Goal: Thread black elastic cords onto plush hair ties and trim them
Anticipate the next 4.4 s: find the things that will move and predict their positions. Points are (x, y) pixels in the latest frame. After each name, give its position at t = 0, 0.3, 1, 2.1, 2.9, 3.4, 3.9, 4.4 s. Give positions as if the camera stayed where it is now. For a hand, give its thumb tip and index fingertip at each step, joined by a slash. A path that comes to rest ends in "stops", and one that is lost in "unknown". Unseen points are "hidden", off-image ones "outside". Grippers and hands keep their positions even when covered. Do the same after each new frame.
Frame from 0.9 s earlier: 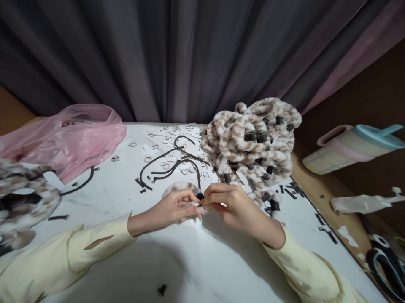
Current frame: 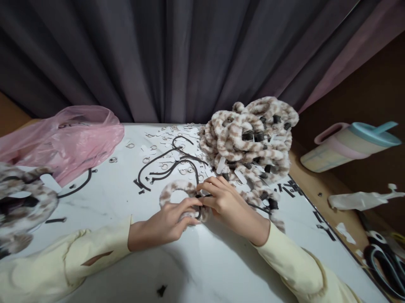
leopard-print plush hair tie: (184, 199) (183, 198) (176, 204) (193, 195) (211, 221) (212, 226) (210, 228) (195, 208)
black elastic cord: (199, 211) (199, 214) (191, 203) (197, 211) (221, 218) (215, 205) (205, 216) (202, 201)
left hand: (193, 217)/(201, 208) (194, 215)/(195, 221) (183, 189)/(182, 183) (184, 203)/(192, 207) (194, 226)/(213, 220) (196, 231)/(214, 225) (193, 248)/(213, 241) (198, 226)/(202, 227)
right hand: (200, 204)/(197, 205) (202, 200)/(193, 201) (191, 208)/(184, 201) (208, 208)/(211, 221) (214, 201)/(212, 211) (230, 196)/(223, 183) (212, 237)/(231, 246) (208, 223)/(218, 239)

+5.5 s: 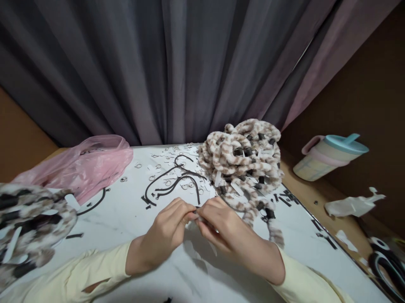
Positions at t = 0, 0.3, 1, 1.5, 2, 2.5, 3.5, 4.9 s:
leopard-print plush hair tie: (192, 217) (188, 215) (189, 207) (198, 206) (193, 210) (195, 209) (202, 221) (189, 211)
black elastic cord: hidden hidden (193, 206) (189, 219) (190, 216) (192, 214) (201, 216) (196, 222)
left hand: (188, 212)/(196, 217) (194, 199)/(190, 209) (188, 189)/(183, 199) (190, 207)/(194, 206) (189, 212)/(193, 204) (192, 206)/(196, 208) (196, 219)/(198, 224) (190, 241)/(199, 240)
right hand: (198, 221)/(203, 229) (196, 210)/(199, 212) (191, 217)/(190, 209) (188, 214)/(197, 237) (192, 220)/(205, 237) (214, 229)/(201, 230) (217, 214)/(198, 216) (199, 229)/(201, 238)

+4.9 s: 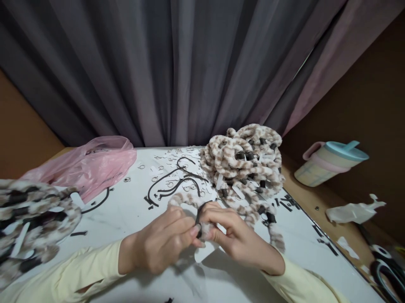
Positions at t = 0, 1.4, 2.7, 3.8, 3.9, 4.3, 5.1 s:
leopard-print plush hair tie: (193, 211) (204, 216) (193, 201) (200, 222) (201, 222) (203, 225) (201, 217)
black elastic cord: (199, 222) (223, 201) (194, 217) (204, 208) (204, 208) (205, 210) (206, 201)
left hand: (194, 240)/(203, 238) (194, 217)/(196, 228) (189, 191)/(185, 199) (197, 210)/(193, 220) (197, 211)/(193, 222) (201, 216)/(195, 227) (197, 218)/(197, 226)
right hand: (203, 229)/(204, 238) (213, 230)/(200, 222) (190, 218)/(202, 240) (214, 208)/(212, 213) (214, 209)/(213, 214) (209, 205)/(209, 214) (203, 222)/(212, 229)

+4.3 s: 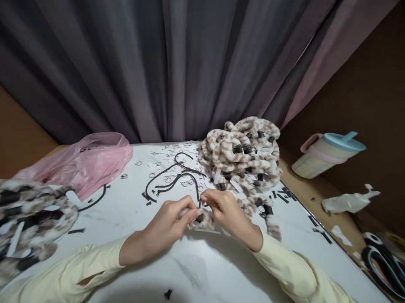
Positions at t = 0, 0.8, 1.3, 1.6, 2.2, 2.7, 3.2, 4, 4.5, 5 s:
leopard-print plush hair tie: (201, 219) (198, 212) (194, 209) (196, 213) (198, 218) (201, 216) (196, 213) (192, 209) (182, 208) (185, 206)
black elastic cord: (202, 205) (203, 195) (207, 201) (217, 214) (206, 204) (202, 203) (197, 202) (194, 204) (189, 207) (190, 201)
left hand: (199, 210)/(193, 221) (194, 213)/(194, 220) (193, 226)/(198, 234) (196, 241)/(199, 248) (191, 234)/(209, 224) (195, 220)/(204, 212) (192, 218)/(201, 212) (189, 201)/(189, 212) (189, 183)/(180, 197) (186, 191)/(183, 202)
right hand: (207, 200)/(206, 208) (201, 216)/(209, 223) (198, 232)/(203, 224) (207, 249)/(200, 245) (198, 229)/(209, 245) (207, 213)/(209, 230) (208, 218)/(205, 231) (200, 205)/(199, 207) (186, 219)/(186, 200) (195, 211)/(200, 225)

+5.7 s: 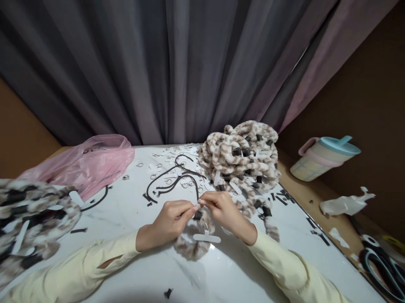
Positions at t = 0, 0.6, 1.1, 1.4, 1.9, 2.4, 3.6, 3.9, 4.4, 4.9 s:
leopard-print plush hair tie: (194, 233) (195, 237) (188, 221) (189, 210) (189, 208) (196, 205) (200, 216) (202, 217) (188, 208) (189, 210)
black elastic cord: (198, 210) (199, 208) (189, 197) (186, 194) (190, 200) (195, 221) (197, 211) (200, 208) (187, 193) (191, 197)
left hand: (196, 206)/(183, 220) (201, 204)/(188, 216) (194, 193)/(186, 199) (192, 190)/(182, 196) (192, 189)/(184, 198) (191, 204)/(191, 206) (194, 205)/(186, 218) (200, 206)/(191, 215) (190, 188)/(183, 193) (194, 190)/(184, 199)
right hand: (201, 201)/(202, 211) (199, 197)/(206, 209) (199, 220)/(188, 208) (190, 223)/(189, 196) (187, 206)/(186, 216) (188, 211)/(196, 228) (211, 208)/(204, 214) (209, 204)/(204, 211) (199, 216)/(193, 201) (189, 206)/(193, 215)

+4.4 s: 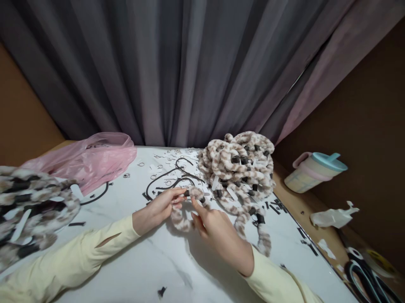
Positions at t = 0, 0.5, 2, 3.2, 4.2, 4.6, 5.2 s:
leopard-print plush hair tie: (187, 210) (188, 211) (199, 210) (187, 221) (188, 236) (205, 226) (204, 215)
black elastic cord: (187, 194) (190, 199) (194, 209) (197, 199) (198, 207) (202, 216) (216, 211)
left hand: (190, 190)/(183, 195) (194, 192)/(184, 200) (187, 206)/(196, 202) (184, 203)/(198, 203) (194, 205)/(196, 207) (198, 230)/(206, 228) unknown
right hand: (197, 218)/(191, 203) (188, 208)/(191, 217) (190, 214)/(192, 229) (203, 204)/(194, 204) (197, 198)/(201, 202) (204, 218)/(200, 214) (215, 213)/(221, 202)

